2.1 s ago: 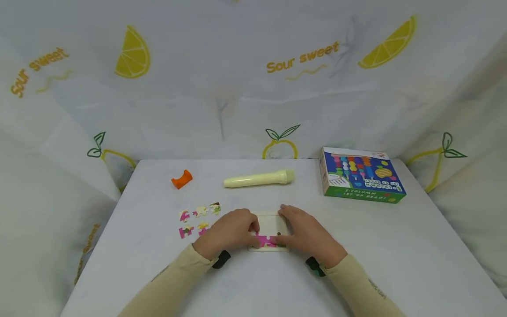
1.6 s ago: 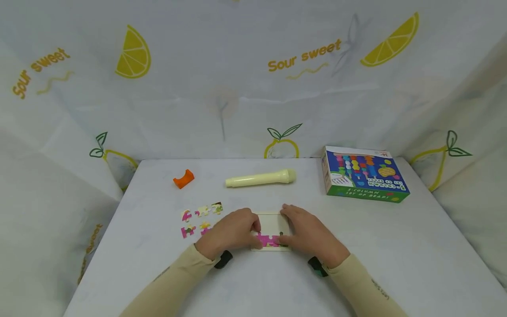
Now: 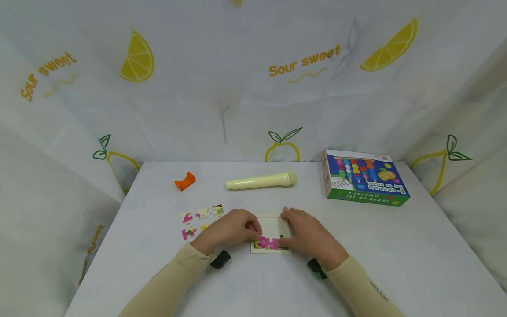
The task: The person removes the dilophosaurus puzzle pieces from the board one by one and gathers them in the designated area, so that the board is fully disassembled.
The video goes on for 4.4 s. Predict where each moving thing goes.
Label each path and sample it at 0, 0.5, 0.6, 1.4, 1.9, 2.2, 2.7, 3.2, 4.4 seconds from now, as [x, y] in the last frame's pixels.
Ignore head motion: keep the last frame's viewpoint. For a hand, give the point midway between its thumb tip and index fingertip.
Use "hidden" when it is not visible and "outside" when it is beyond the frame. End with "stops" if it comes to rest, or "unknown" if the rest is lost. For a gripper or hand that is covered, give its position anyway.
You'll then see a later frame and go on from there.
pink and green corner puzzle piece: [260, 243] [220, 241] [205, 244] [189, 251] stops
left hand: [265, 238] [223, 237] [208, 240] [193, 247] [211, 238] [256, 235] [277, 247] stops

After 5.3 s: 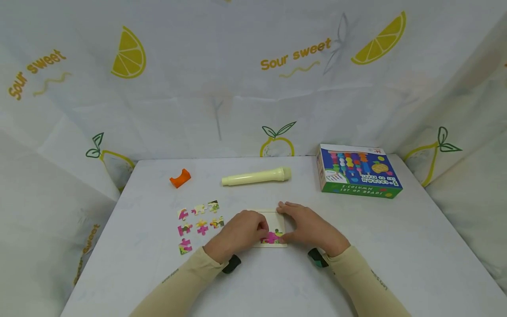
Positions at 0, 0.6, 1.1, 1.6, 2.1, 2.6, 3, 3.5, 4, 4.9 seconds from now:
mostly pink edge puzzle piece: [269, 238] [250, 235] [206, 241] stops
left hand: [273, 236] [254, 233] [210, 239] [210, 240] [246, 231] [283, 236] [283, 238] [283, 238] [285, 237] [282, 231]

